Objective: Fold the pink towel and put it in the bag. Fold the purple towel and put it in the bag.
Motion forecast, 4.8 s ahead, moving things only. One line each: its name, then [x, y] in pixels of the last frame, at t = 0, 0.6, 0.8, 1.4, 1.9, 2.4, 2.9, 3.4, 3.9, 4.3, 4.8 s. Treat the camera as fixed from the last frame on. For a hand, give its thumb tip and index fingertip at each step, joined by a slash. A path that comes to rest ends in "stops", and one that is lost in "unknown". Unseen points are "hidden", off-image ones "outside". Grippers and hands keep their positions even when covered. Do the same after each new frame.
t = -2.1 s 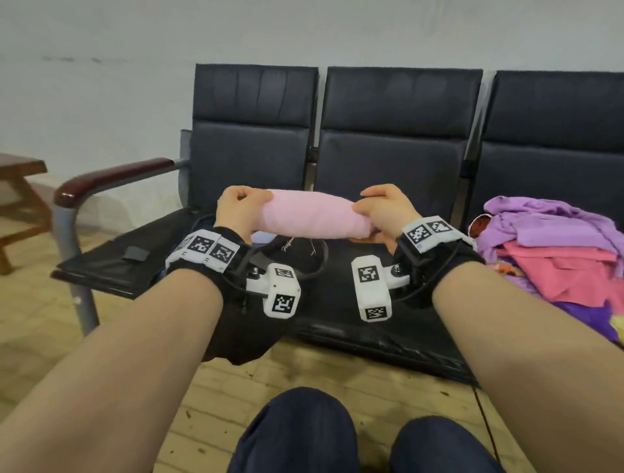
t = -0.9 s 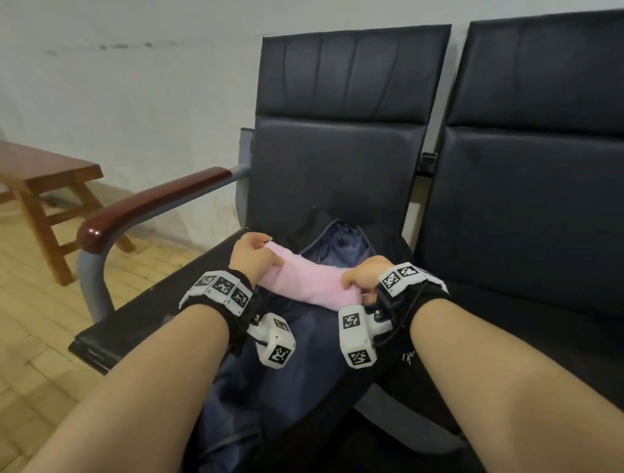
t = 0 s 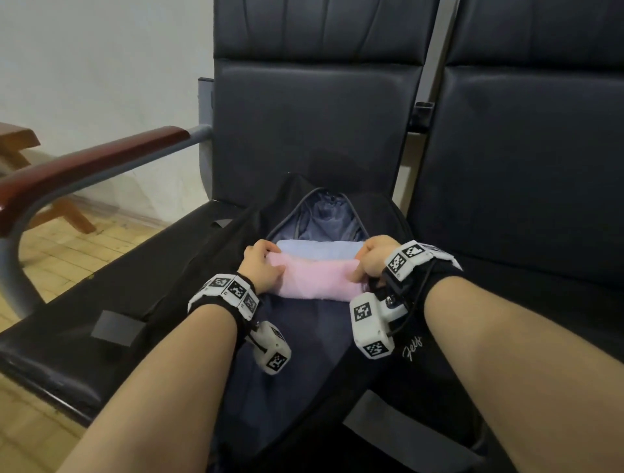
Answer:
left hand: [278, 267]/[277, 253] [282, 251]/[280, 242] [298, 225]/[300, 231] outside unknown
right hand: [354, 276]/[356, 262] [365, 256]/[371, 254] [397, 259]/[409, 277] outside unknown

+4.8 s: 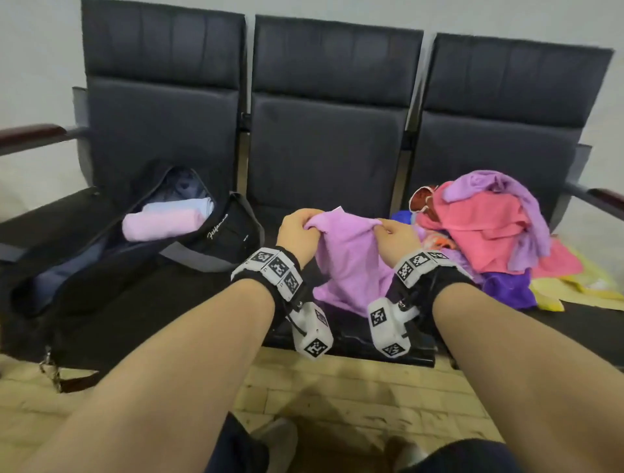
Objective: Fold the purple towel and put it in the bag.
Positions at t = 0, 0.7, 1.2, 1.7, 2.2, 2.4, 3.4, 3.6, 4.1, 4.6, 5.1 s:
light purple towel: [349, 261] [348, 290] [345, 277] [356, 280] [341, 275] [340, 270] [351, 272] [354, 267] [345, 265] [353, 286] [336, 267]
left hand: [309, 232]/[327, 219] [348, 276]/[353, 247] [333, 243]/[341, 239] [359, 273]/[348, 230] [350, 247]/[348, 254] [330, 217]/[330, 231] [344, 244]/[355, 242] [348, 231]/[359, 226] [293, 227]/[293, 215] [356, 259]/[355, 255] [297, 221]/[310, 216]
right hand: [378, 227]/[372, 228] [353, 254]/[345, 252] [359, 281]/[360, 289] [359, 258]/[361, 256] [341, 291]/[340, 276] [328, 310]/[335, 307] [365, 262]/[363, 261] [387, 266]/[379, 257] [418, 249]/[415, 244] [358, 253]/[357, 254] [388, 271]/[382, 271]

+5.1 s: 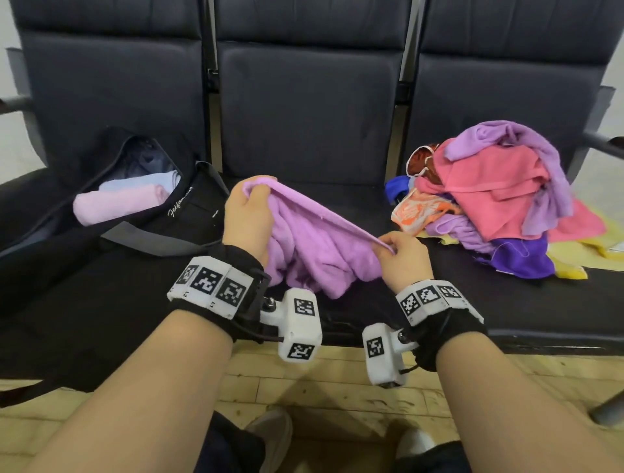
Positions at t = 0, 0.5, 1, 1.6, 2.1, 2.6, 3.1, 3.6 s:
light purple towel: [317, 244] [329, 244] [332, 264] [330, 270] [329, 269] [344, 263] [373, 260] [354, 265]
left hand: [264, 188]/[279, 180] [238, 208]/[229, 208] [323, 215]/[319, 231] [328, 234]/[338, 240] [328, 229]/[333, 232] [330, 229]/[337, 233] [309, 240]/[314, 241] [255, 240]/[256, 231]
right hand: [382, 245]/[375, 245] [436, 216]/[423, 214] [348, 221]/[350, 228] [331, 222]/[319, 224] [321, 224]/[317, 235] [363, 214]/[360, 219] [483, 192]/[473, 196] [485, 200]/[477, 208]

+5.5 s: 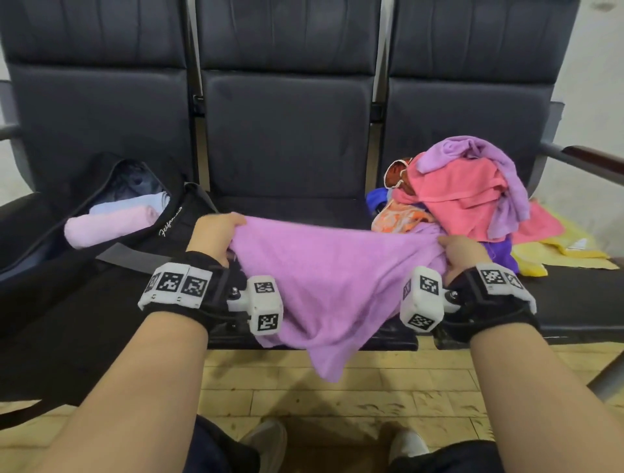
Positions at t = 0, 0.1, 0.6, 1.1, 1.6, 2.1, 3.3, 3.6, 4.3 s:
light purple towel: [331, 283] [329, 308] [331, 289] [334, 290] [338, 289] [340, 286] [346, 303] [340, 297] [337, 297]
right hand: [432, 241]/[432, 242] [417, 255]/[418, 256] [356, 218]/[350, 225] [332, 221]/[321, 234] [341, 221]/[332, 229] [351, 209]/[339, 225] [378, 208]/[368, 217] [372, 207]/[373, 229] [376, 197]/[368, 211]

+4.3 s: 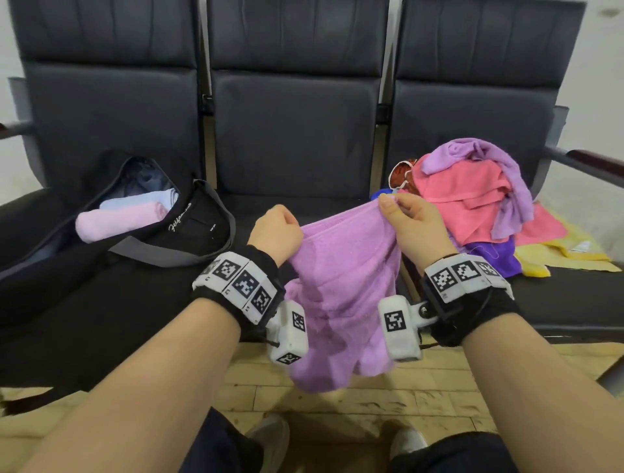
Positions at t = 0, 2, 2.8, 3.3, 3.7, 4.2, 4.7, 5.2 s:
light purple towel: [343, 291] [339, 48] [313, 257] [311, 259] [311, 261] stops
left hand: [283, 228]/[296, 226] outside [289, 278]/[276, 285] [278, 304]/[274, 295] [279, 285]/[276, 286] [278, 278]/[269, 289] [281, 286]/[277, 285] [300, 295]/[284, 298]
right hand: [383, 194]/[375, 208] outside [359, 284]/[360, 285] [360, 290]/[359, 290] [358, 286]/[358, 287] [359, 285]/[358, 287] [363, 288]/[365, 290] [344, 290]/[361, 299]

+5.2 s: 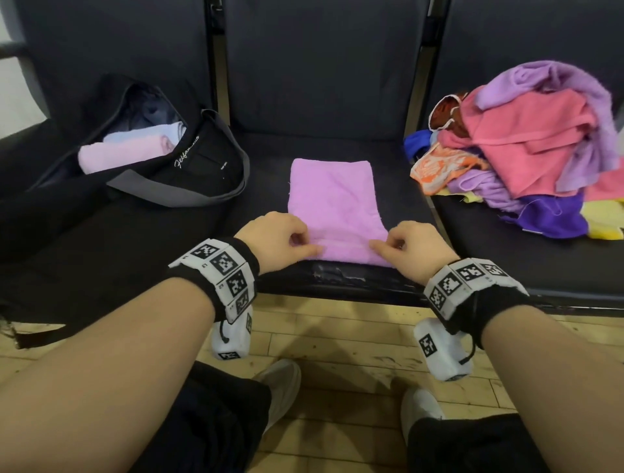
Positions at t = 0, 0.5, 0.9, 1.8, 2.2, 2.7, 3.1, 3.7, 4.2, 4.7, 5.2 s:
light purple towel: [335, 212] [336, 212] [333, 219] [336, 223] [337, 222] [344, 236] [345, 236] [347, 236] [348, 246] [346, 239] [342, 242]
left hand: [321, 246]/[302, 249] [303, 242]/[298, 238] [296, 227]/[289, 232] [311, 223]/[302, 230] [305, 252]/[302, 247] [301, 220]/[292, 231] [324, 226]/[312, 228] [306, 220]/[298, 201] [314, 220]/[308, 218] [319, 247]/[315, 224] [313, 218]/[311, 208]
right hand: [372, 242]/[391, 254] [386, 261]/[379, 247] [386, 233]/[385, 234] [385, 234]/[383, 231] [384, 255]/[375, 238] [392, 226]/[399, 232] [384, 229]/[385, 235] [383, 241]/[392, 219] [383, 225]/[389, 222] [374, 255]/[380, 231] [360, 254]/[371, 220]

